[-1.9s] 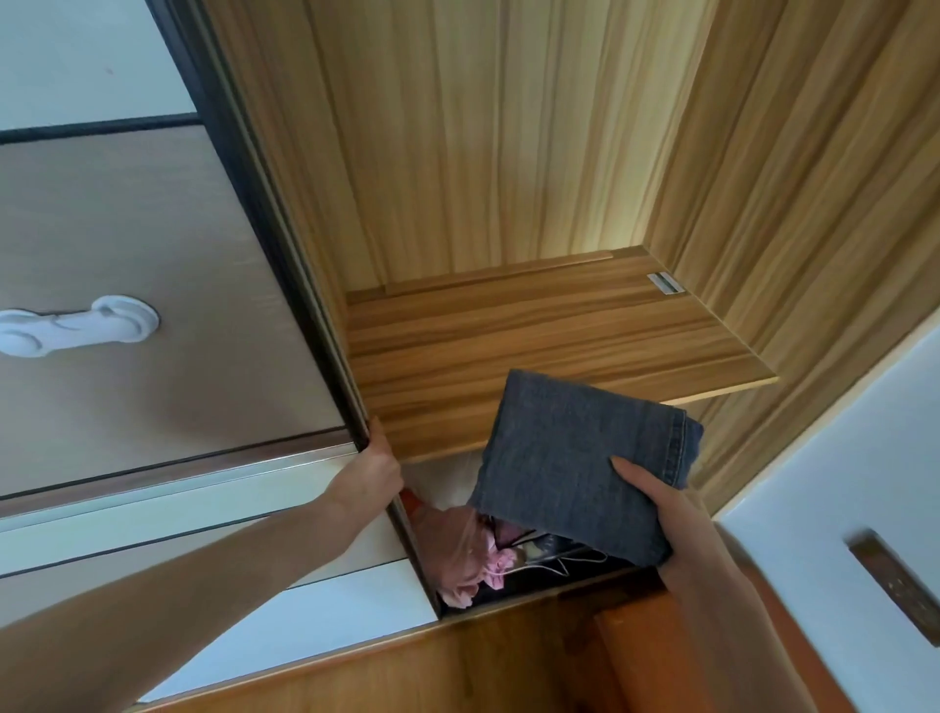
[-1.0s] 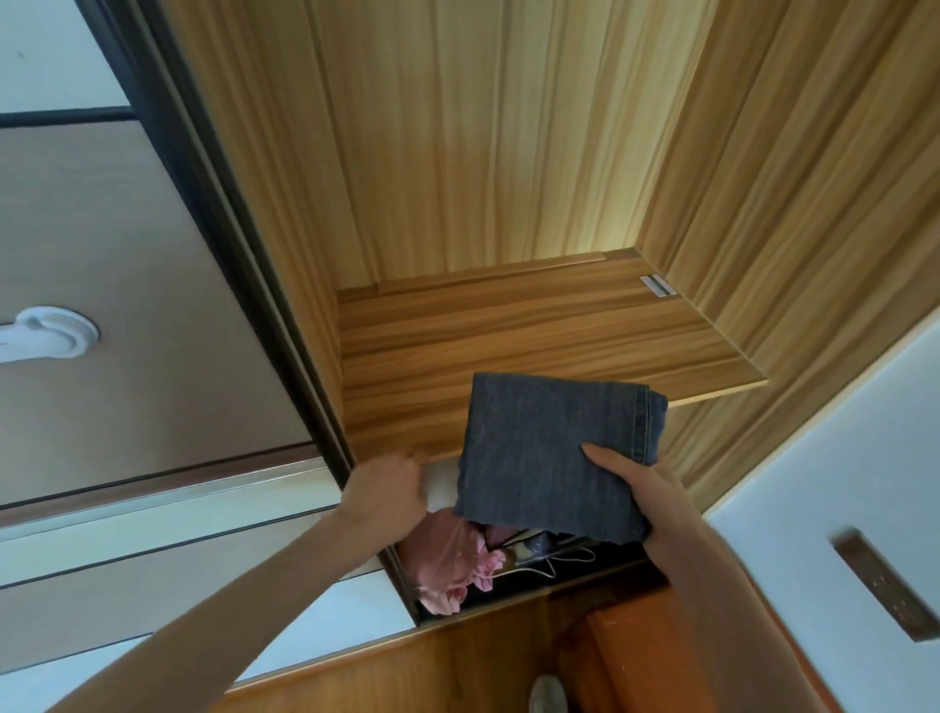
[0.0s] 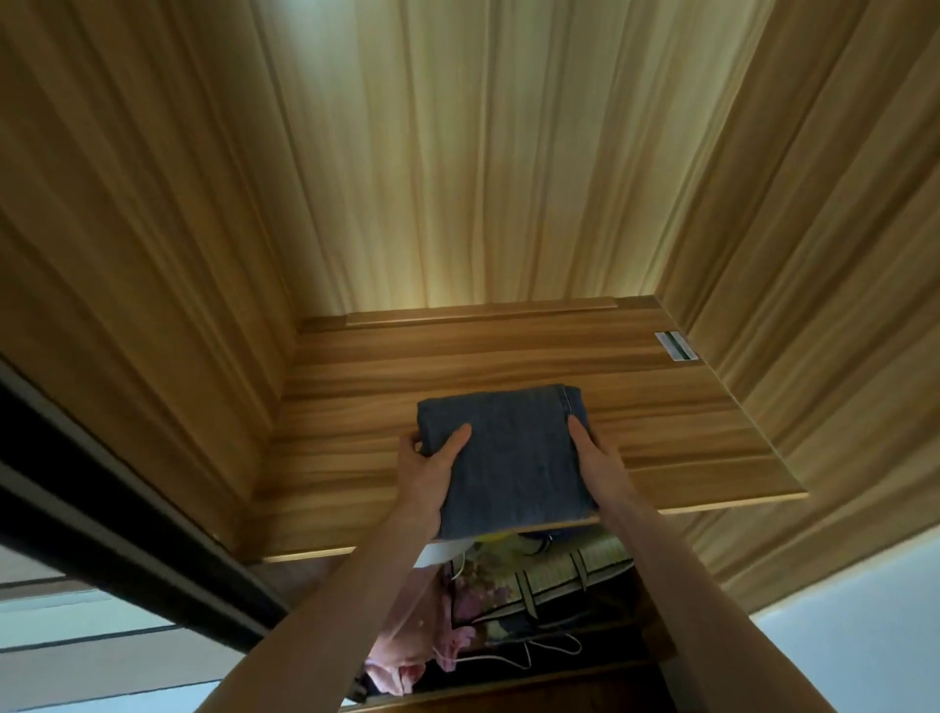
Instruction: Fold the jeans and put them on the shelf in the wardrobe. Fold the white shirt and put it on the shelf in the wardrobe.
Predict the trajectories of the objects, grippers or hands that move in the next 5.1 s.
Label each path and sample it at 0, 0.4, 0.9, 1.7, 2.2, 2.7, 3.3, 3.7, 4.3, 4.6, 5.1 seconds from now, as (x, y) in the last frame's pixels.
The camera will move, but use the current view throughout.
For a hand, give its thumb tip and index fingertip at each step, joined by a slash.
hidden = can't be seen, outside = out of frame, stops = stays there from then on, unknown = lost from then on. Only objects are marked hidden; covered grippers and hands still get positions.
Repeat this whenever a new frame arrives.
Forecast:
left hand: (469, 427)/(437, 432) (475, 429)/(452, 438) (473, 423)/(429, 402) (486, 491)/(494, 434) outside unknown
right hand: (571, 413)/(564, 421) (565, 422)/(558, 439) (565, 427)/(573, 404) (624, 569)/(696, 540) outside unknown

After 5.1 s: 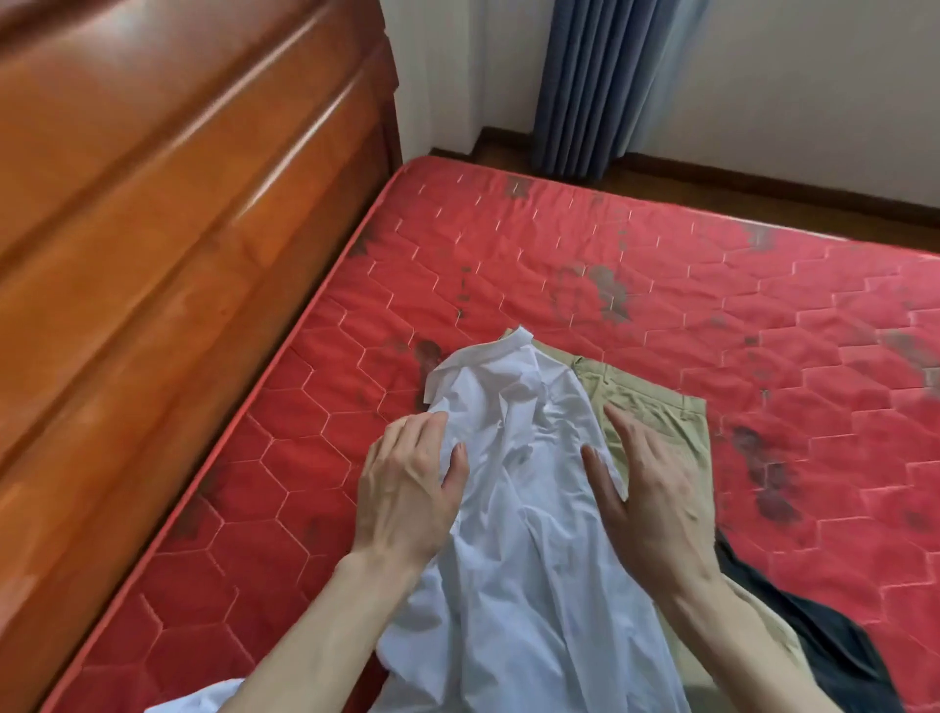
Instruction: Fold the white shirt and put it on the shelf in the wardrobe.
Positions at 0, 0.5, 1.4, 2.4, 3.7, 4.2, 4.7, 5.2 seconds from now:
white button-up shirt: (526, 544) (526, 544) (506, 516) hidden hidden hidden hidden hidden
left hand: (455, 443)/(443, 422) (453, 402)/(442, 398) (441, 402)/(432, 424) unknown
right hand: (588, 455)/(605, 413) (543, 366)/(555, 347) (521, 380)/(526, 390) unknown

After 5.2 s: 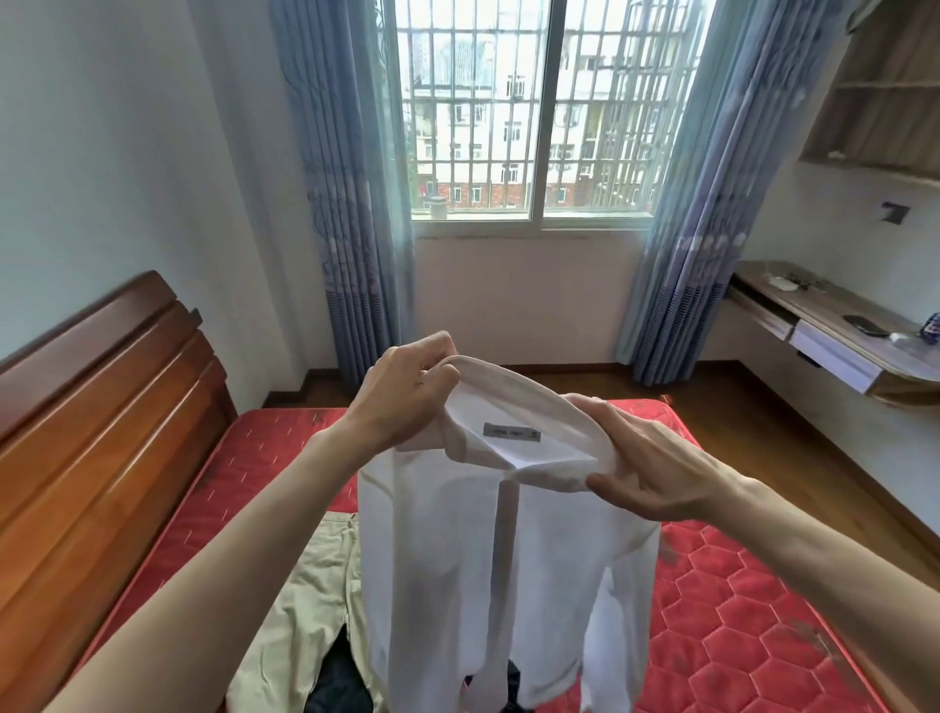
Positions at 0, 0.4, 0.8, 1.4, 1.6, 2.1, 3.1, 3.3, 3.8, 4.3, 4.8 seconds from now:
white button-up shirt: (499, 559) (502, 564) (509, 552) (473, 545) (477, 548) (501, 560) (736, 513) (775, 521) (740, 562) (727, 611) (828, 649)
left hand: (442, 370)/(436, 383) (489, 447)/(467, 414) (449, 429)/(424, 430) (418, 437)/(403, 427) (405, 416)/(394, 418) (436, 444)/(423, 440) (600, 406)/(585, 415) (637, 423)/(586, 451) (599, 422)/(574, 452) (581, 557)/(582, 569) (632, 542)/(595, 566)
right hand: (582, 473)/(561, 398) (567, 422)/(574, 420) (570, 432)/(588, 414) (579, 416)/(594, 435) (571, 415)/(602, 440) (632, 474)/(629, 471) (838, 434)/(815, 429) (879, 404)/(867, 424) (822, 426)/(831, 442) (869, 584)/(876, 597) (903, 562)/(929, 598)

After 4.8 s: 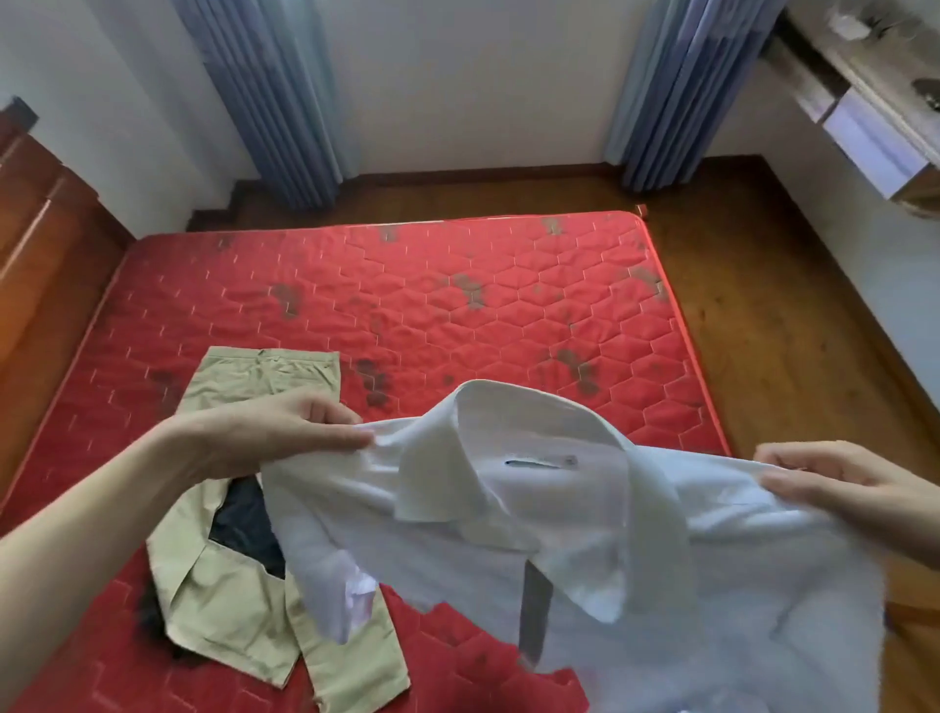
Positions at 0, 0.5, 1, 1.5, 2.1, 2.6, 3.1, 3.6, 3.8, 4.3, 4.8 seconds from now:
white button-up shirt: (587, 581) (500, 477) (504, 460) (506, 466) (508, 466) (515, 456) (517, 443) (520, 445) (521, 446) (525, 442) (531, 436)
left hand: (372, 445)/(334, 469) (427, 400)/(426, 409) (438, 377)/(433, 381) (464, 390)/(458, 373) (529, 451)/(531, 424) (572, 405)/(574, 383) (580, 414)/(564, 389) (589, 419)/(564, 388) (597, 421)/(576, 387) (603, 394)/(607, 385) (609, 399)/(603, 386)
right hand: (754, 469)/(772, 507) (583, 410)/(589, 414) (561, 370)/(575, 374) (591, 376)/(595, 390) (587, 413)/(583, 406) (595, 396)/(582, 398) (618, 403)/(617, 408) (659, 403)/(663, 413) (680, 411)/(680, 417) (692, 408)/(704, 419) (721, 374)/(726, 377)

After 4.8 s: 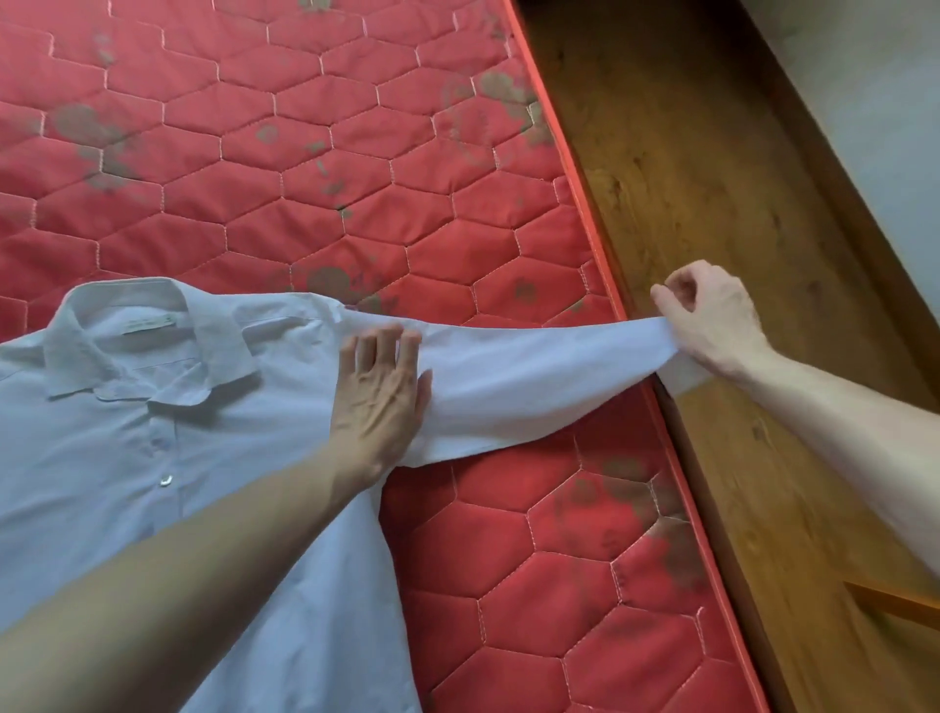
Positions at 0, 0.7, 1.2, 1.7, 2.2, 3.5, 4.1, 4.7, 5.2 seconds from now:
white button-up shirt: (184, 529) (190, 522) (180, 539) (152, 588) outside (76, 632) (86, 622) (21, 647) outside
left hand: (418, 378)/(404, 348) (452, 421)/(432, 365) (421, 421)/(391, 379) (350, 485)/(329, 446) (67, 494)/(143, 496) outside outside outside outside
right hand: (659, 289)/(668, 294) (662, 338)/(666, 346) (788, 390)/(787, 388) (656, 336)/(664, 340) (81, 405)/(112, 422) outside outside outside outside

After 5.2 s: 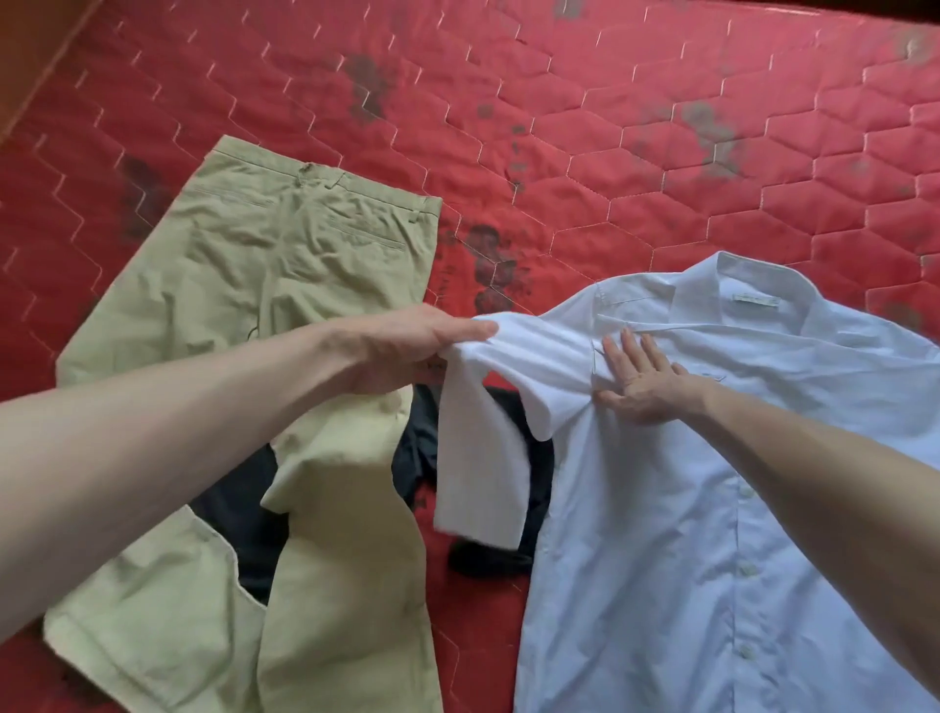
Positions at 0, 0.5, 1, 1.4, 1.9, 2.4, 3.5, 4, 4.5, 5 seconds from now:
white button-up shirt: (720, 515) (728, 501) (726, 500) (661, 489) (677, 507) (813, 577) (750, 527) (743, 515) (742, 511) (737, 507)
left hand: (496, 330)/(495, 364) (424, 348)/(399, 357) (277, 335)/(219, 323) (268, 312)/(185, 311) (235, 327)/(210, 331) (549, 302)/(540, 306) (591, 329)/(596, 331) (569, 300)/(545, 311) (663, 375)/(663, 343) (638, 383)/(631, 329)
right hand: (597, 396)/(607, 341) (596, 401)/(609, 341) (594, 399)/(609, 339) (593, 398)/(611, 338) (525, 406)/(535, 325) (502, 355)/(524, 311) (936, 441)/outside (914, 414)/(919, 420) (777, 396)/(778, 361) (801, 380)/(847, 350)

